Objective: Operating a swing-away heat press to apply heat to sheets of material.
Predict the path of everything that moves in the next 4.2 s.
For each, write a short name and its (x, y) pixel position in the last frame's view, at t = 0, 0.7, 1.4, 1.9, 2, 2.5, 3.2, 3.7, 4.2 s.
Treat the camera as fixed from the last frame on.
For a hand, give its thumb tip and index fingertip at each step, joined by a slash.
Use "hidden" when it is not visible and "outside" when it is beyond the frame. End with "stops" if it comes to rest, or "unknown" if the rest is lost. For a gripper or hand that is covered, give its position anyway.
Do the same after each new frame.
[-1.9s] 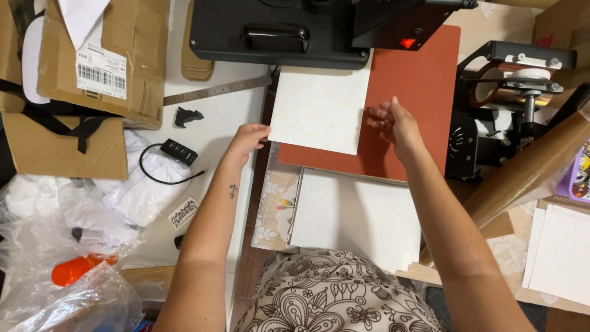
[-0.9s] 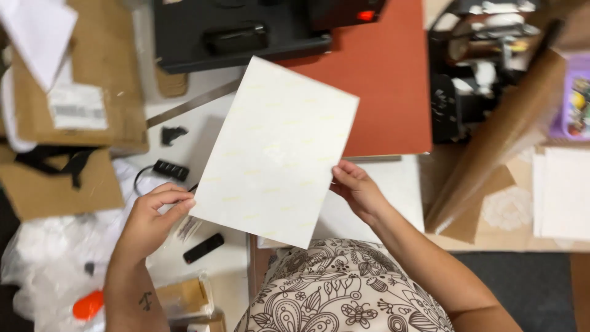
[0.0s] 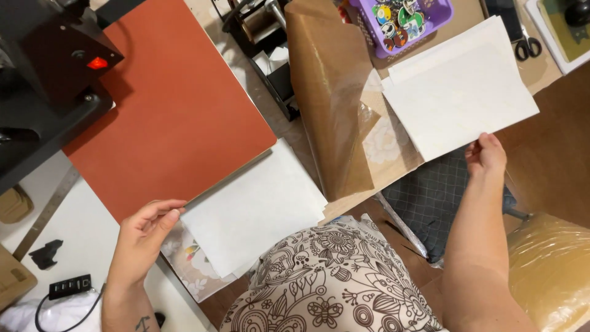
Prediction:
white sheet: (254, 210) (250, 212) (224, 237) (173, 252) (173, 230) (166, 143) (143, 115) (134, 117) (110, 133)
left hand: (175, 213)/(184, 205) (199, 243)/(193, 246) (173, 274)/(167, 265) (111, 288)/(101, 277) (124, 266)/(116, 257) (178, 192)/(176, 198) (183, 166)/(195, 162) (183, 167)/(195, 164) (224, 174)/(233, 175)
right hand: (482, 135)/(480, 132) (277, 198)/(279, 166) (262, 206)/(271, 173) (263, 192)/(251, 197) (262, 180)/(258, 179) (229, 150)/(237, 134) (230, 130)/(226, 115) (225, 131)/(223, 115) (333, 29)/(334, 3)

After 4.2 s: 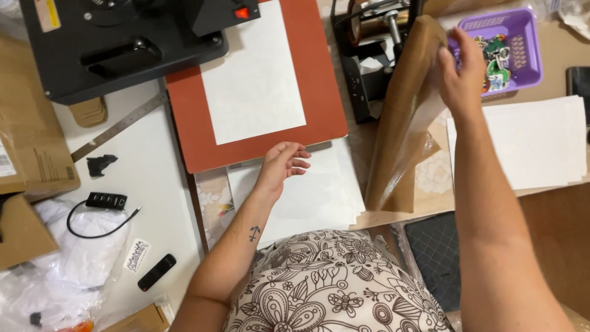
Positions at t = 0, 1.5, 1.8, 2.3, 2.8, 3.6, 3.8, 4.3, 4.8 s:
brown Teflon sheet: (406, 115) (371, 115) (371, 123) (327, 137) (307, 134) (279, 146) (273, 149) (270, 143) (268, 144)
left hand: (297, 145)/(303, 149) (380, 178)/(332, 131) (374, 174)/(333, 134) (307, 170)/(264, 149) (262, 192)/(260, 196) (194, 174)/(191, 172) (183, 171)/(175, 169) (223, 225)/(220, 221) (217, 237)/(223, 235)
right hand: (445, 50)/(454, 28) (326, 85)/(331, 43) (333, 80)/(321, 48) (294, 59)/(287, 35) (392, 107)/(402, 97) (356, 106)/(361, 99) (347, 107)/(354, 93) (331, 87)/(346, 75) (316, 59)/(323, 56)

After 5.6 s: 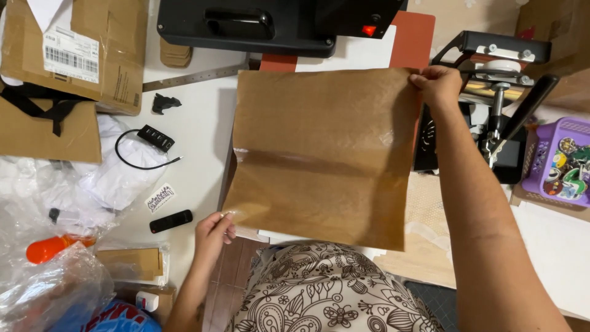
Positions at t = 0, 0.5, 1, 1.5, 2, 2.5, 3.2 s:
brown Teflon sheet: (323, 155) (329, 119) (341, 88) (341, 86) (340, 93) stops
black heat press swing head with lever: (247, 24) (247, 24) (247, 24) (247, 24) (247, 24) (253, 17) (289, 58)
left hand: (230, 215)/(233, 222) (234, 188)/(237, 201) (251, 146)/(247, 163) (252, 145)/(249, 159) (218, 66)/(198, 51) (223, 39)/(230, 12) (362, 125)/(345, 95)
right hand: (413, 75)/(420, 73) (425, 34)/(432, 31) (438, 12)/(444, 1) (449, 25)/(446, 20) (407, 145)/(423, 115) (389, 160)/(403, 130) (340, 129)/(367, 93)

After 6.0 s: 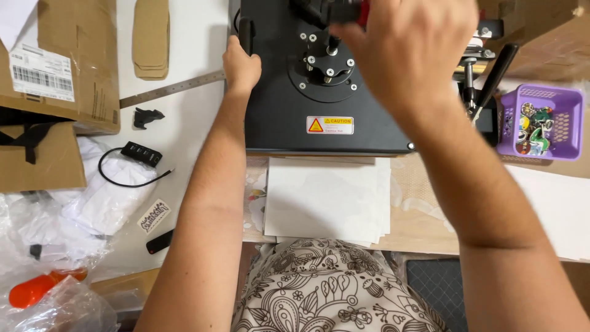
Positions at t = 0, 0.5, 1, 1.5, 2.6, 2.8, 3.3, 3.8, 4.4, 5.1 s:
black heat press swing head with lever: (324, 72) (328, 70) (330, 67) (341, 68) (347, 88) (338, 90) (343, 94) (322, 80) (328, 72) (334, 70)
left hand: (249, 58)/(244, 54) (251, 61)/(247, 55) (254, 55)/(251, 54) (251, 56)/(244, 49) (228, 74)/(226, 77) (233, 72)/(232, 75) (247, 53)/(238, 51) (252, 56)/(247, 58) stops
right hand: (330, 27)/(383, 20) (330, 91)/(350, 116) (327, 110)/(344, 133) (344, 109)/(345, 123) (379, 126)/(361, 134) (367, 127)/(350, 135) (332, 130)/(336, 130) (307, 140)/(329, 129) (317, 133)/(329, 125) (323, 131)/(332, 123)

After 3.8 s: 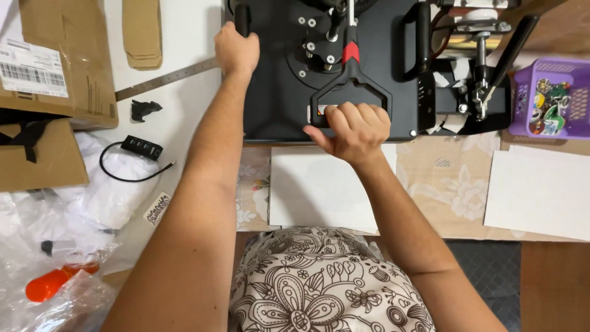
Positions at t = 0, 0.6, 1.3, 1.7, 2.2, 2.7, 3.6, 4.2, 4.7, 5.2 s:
black heat press swing head with lever: (324, 60) (330, 50) (337, 49) stops
left hand: (248, 36)/(243, 38) (250, 35)/(245, 38) (251, 35)/(246, 37) (252, 34)/(246, 37) (249, 33)/outside (246, 31)/outside (250, 32)/(244, 3) (252, 30)/(242, 4) stops
right hand: (309, 127)/(332, 114) (320, 120)/(333, 110) (326, 117)/(336, 108) (327, 117)/(336, 107) (326, 118)/(348, 89) (327, 117)/(331, 85) (323, 119)/(329, 91) (324, 118)/(330, 98) (324, 119)/(332, 105) (325, 119)/(334, 106)

